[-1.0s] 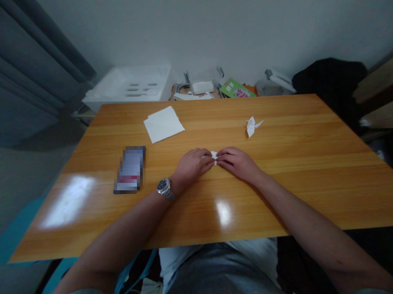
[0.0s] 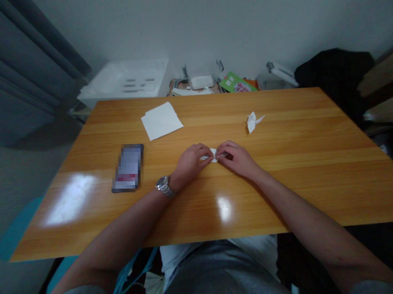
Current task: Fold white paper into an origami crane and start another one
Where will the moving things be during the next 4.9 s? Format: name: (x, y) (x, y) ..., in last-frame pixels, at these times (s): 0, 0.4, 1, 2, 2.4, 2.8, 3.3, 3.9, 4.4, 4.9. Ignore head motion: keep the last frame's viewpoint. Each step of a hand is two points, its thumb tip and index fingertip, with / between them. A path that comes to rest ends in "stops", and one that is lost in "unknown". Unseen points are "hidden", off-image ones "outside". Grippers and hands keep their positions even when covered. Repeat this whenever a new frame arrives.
left hand: (213, 158)/(212, 158) (212, 157)/(212, 158) (211, 155)/(213, 155) (212, 154)/(213, 153) (211, 155)/(212, 151) (212, 155)/(212, 150) (208, 155)/(209, 148) (210, 162)/(216, 157) (214, 165)/(218, 156) (213, 170)/(220, 162)
right hand: (218, 157)/(217, 158) (217, 156)/(217, 158) (218, 154)/(217, 155) (217, 155)/(216, 154) (218, 154)/(218, 151) (217, 154)/(220, 148) (221, 154)/(223, 146) (223, 152)/(224, 147) (224, 153)/(217, 149) (227, 151)/(217, 148)

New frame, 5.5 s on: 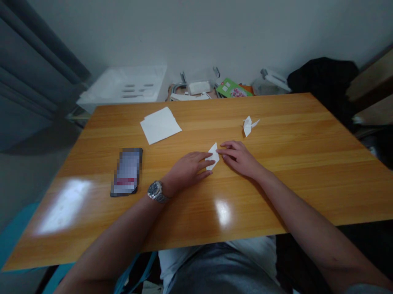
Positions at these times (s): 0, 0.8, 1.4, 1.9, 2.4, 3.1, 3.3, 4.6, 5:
left hand: (210, 172)/(215, 163) (208, 165)/(210, 161) (208, 165)/(210, 157) (206, 157)/(207, 155) (207, 161)/(212, 156) (208, 166)/(214, 158) (208, 166)/(213, 157) (210, 159)/(210, 159) (209, 157)/(210, 156)
right hand: (225, 156)/(216, 152) (221, 159)/(216, 157) (221, 159)/(218, 159) (220, 157)/(218, 158) (222, 152)/(220, 153) (219, 159)/(215, 157) (218, 161)/(214, 160) (215, 158)/(216, 160) (216, 156)/(216, 158)

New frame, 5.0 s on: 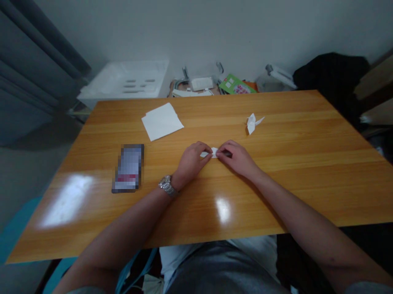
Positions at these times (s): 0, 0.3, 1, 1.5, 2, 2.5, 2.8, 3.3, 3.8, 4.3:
right hand: (218, 154)/(218, 155) (218, 154)/(217, 153) (219, 153)/(218, 153) (219, 152)/(217, 152) (222, 159)/(215, 154) (227, 157)/(219, 153) (226, 157)/(219, 153) (223, 159)/(217, 157) (225, 151)/(222, 154) (220, 152)/(221, 154)

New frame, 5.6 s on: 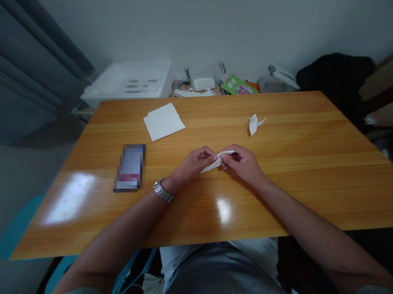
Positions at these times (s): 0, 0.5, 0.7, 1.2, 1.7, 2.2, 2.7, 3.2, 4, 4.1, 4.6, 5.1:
partly folded white origami paper: (217, 161) (217, 162) (217, 162) (218, 161) (219, 161) (219, 162) (219, 158) (219, 156) stops
left hand: (220, 158)/(215, 160) (221, 159)/(215, 161) (221, 159)/(215, 160) (220, 158)/(215, 161) (220, 159)/(216, 161) (221, 158)/(215, 161) (220, 156)/(215, 158) (217, 155)/(213, 157) (217, 155)/(214, 155) (216, 153)/(213, 156) stops
right hand: (220, 156)/(222, 157) (220, 156)/(221, 158) (220, 156)/(222, 158) (220, 156)/(222, 158) (220, 156)/(221, 158) (220, 155)/(221, 157) (221, 153)/(223, 155) (223, 150)/(224, 150) (226, 148)/(226, 149) (225, 148)/(225, 150) (228, 146)/(228, 154) (226, 147)/(225, 147)

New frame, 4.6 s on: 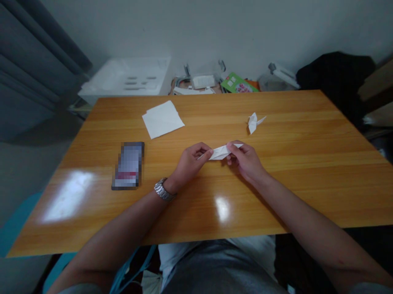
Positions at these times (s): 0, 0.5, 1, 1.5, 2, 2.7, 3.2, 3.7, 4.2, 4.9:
left hand: (215, 152)/(211, 155) (213, 151)/(210, 156) (218, 165)/(218, 151) (210, 153)/(210, 152) (210, 152)/(208, 150) (213, 157)/(212, 147) (217, 165)/(222, 154) (216, 167)/(221, 158) (211, 162)/(212, 155) (213, 159)/(213, 158)
right hand: (227, 144)/(227, 152) (225, 146)/(224, 145) (226, 145)/(227, 145) (227, 144)/(224, 151) (219, 154)/(219, 153) (219, 155)/(217, 154) (226, 151)/(225, 147) (225, 152)/(220, 151) (224, 159)/(214, 154) (218, 160)/(212, 158)

